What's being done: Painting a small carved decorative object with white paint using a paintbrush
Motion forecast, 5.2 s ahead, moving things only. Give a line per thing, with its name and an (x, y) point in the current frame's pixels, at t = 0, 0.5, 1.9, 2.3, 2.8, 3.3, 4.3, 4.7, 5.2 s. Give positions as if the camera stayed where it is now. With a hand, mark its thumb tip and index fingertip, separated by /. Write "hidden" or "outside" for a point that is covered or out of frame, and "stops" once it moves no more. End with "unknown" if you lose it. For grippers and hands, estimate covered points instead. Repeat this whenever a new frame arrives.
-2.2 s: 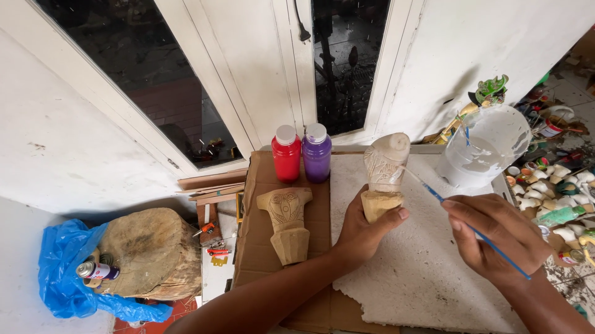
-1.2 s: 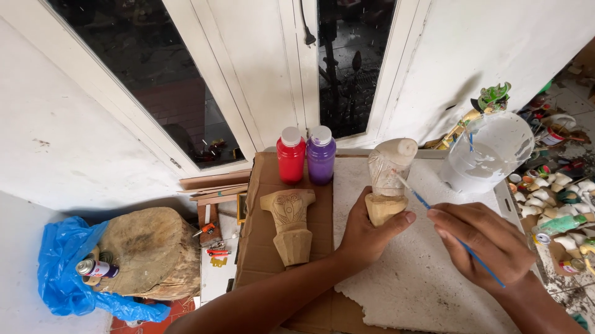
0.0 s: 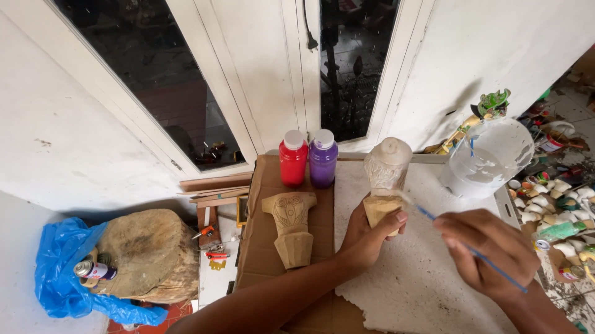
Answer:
thin blue paintbrush: (462, 241) (475, 225) (468, 223) (471, 226) (472, 225) (463, 228) (439, 242) (438, 240) (460, 233)
left hand: (404, 214)/(401, 211) (402, 215)/(400, 197) (398, 213)/(393, 197) (401, 216)/(393, 199) (408, 218)/(388, 197) (407, 215)/(381, 196) stops
right hand: (447, 235)/(443, 224) (462, 219)/(454, 208) (460, 219)/(447, 213) (461, 224)/(449, 212) (463, 219)/(452, 210) (458, 224)/(445, 213) (431, 241)/(422, 227) (433, 238)/(425, 225) (449, 227)/(439, 218)

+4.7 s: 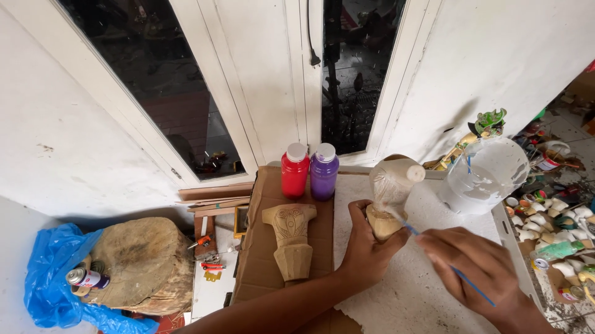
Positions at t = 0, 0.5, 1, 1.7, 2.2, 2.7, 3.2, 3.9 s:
thin blue paintbrush: (438, 254) (459, 248) (465, 243) (454, 248) (446, 253) (466, 250) (467, 253) (456, 244)
right hand: (432, 253)/(424, 240) (448, 242)/(438, 233) (455, 238)/(443, 227) (440, 243)/(432, 232) (434, 249)/(424, 238) (454, 245)/(442, 234) (453, 244)/(444, 236) (445, 241)/(432, 230)

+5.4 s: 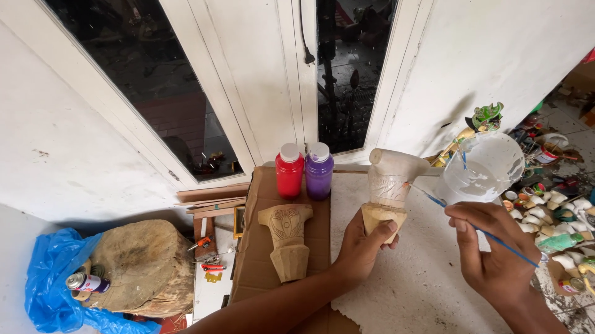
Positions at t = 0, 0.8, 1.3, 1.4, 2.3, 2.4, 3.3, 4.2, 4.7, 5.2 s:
thin blue paintbrush: (472, 225) (460, 232) (463, 236) (473, 225) (518, 169) (511, 168) (518, 177) (474, 234) (479, 224) (473, 231)
left hand: (392, 224)/(392, 218) (401, 227)/(392, 218) (394, 222)/(394, 207) (397, 224)/(396, 207) (406, 230)/(397, 213) (406, 232)/(396, 214) (403, 227)/(384, 205) (401, 225)/(384, 210) (404, 227)/(383, 211) (408, 231)/(383, 215)
right hand: (464, 219)/(451, 210) (451, 229)/(440, 217) (452, 234)/(438, 223) (465, 222)/(452, 209) (512, 165)/(512, 176) (506, 164)/(508, 170) (510, 173)/(503, 165) (465, 232)/(453, 218) (472, 217)/(459, 207) (466, 227)/(451, 212)

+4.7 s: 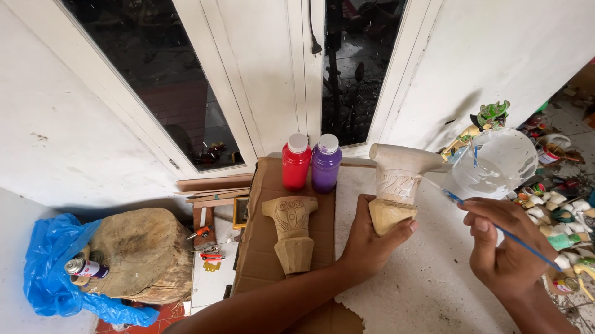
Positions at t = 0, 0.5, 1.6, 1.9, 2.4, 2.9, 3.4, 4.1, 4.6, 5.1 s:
thin blue paintbrush: (490, 223) (484, 229) (493, 230) (471, 234) (466, 234) (487, 235) (480, 233) (481, 237) (484, 232) (483, 227)
right hand: (484, 215)/(469, 205) (477, 225)/(462, 210) (482, 222)/(465, 215) (466, 232)/(447, 221) (461, 232)/(442, 220) (478, 231)/(458, 220) (475, 230)/(459, 217) (471, 232)/(456, 221) (476, 226)/(457, 214) (477, 225)/(462, 209)

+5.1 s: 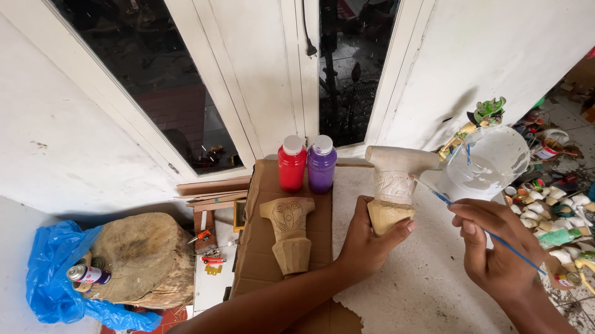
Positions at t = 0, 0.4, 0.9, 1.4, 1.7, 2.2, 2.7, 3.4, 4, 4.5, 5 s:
thin blue paintbrush: (477, 224) (476, 227) (483, 231) (482, 226) (487, 229) (490, 229) (492, 231) (496, 226) (492, 238) (491, 227) (488, 231)
left hand: (410, 224)/(388, 210) (412, 224)/(390, 210) (411, 224)/(390, 211) (411, 224)/(389, 209) (411, 223)/(389, 211) (410, 223)/(390, 208) (408, 223)/(400, 206) (409, 222)/(400, 208) (411, 225)/(401, 205) (416, 229)/(391, 210) (415, 229)/(390, 210)
right hand: (471, 221)/(456, 206) (469, 223)/(454, 208) (473, 229)/(460, 214) (473, 224)/(458, 210) (477, 224)/(462, 213) (480, 223)/(462, 213) (480, 224)/(463, 215) (486, 217)/(471, 206) (484, 232)/(467, 221) (486, 220)/(469, 211) (479, 225)/(463, 215)

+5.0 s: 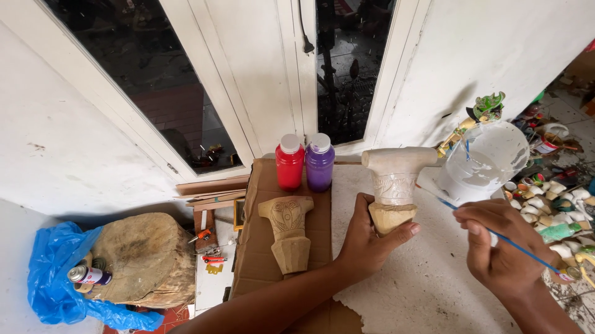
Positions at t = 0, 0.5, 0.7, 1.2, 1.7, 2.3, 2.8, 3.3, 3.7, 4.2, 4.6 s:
thin blue paintbrush: (486, 228) (484, 227) (486, 222) (481, 231) (480, 234) (474, 234) (481, 235) (559, 168) (536, 157) (552, 171) (504, 236)
left hand: (414, 227)/(388, 208) (412, 224)/(396, 204) (408, 221)/(398, 207) (406, 226)/(401, 203) (403, 231)/(395, 199) (404, 229)/(391, 204) (406, 233)/(389, 205) (408, 228)/(383, 203) stops
right hand: (477, 222)/(461, 212) (474, 221)/(457, 210) (479, 216)/(464, 204) (471, 224)/(455, 213) (469, 228)/(455, 217) (467, 232)/(451, 219) (470, 232)/(457, 216) (579, 175)/(559, 172) (524, 154)/(517, 164) (564, 167)/(541, 163) (496, 233)/(481, 216)

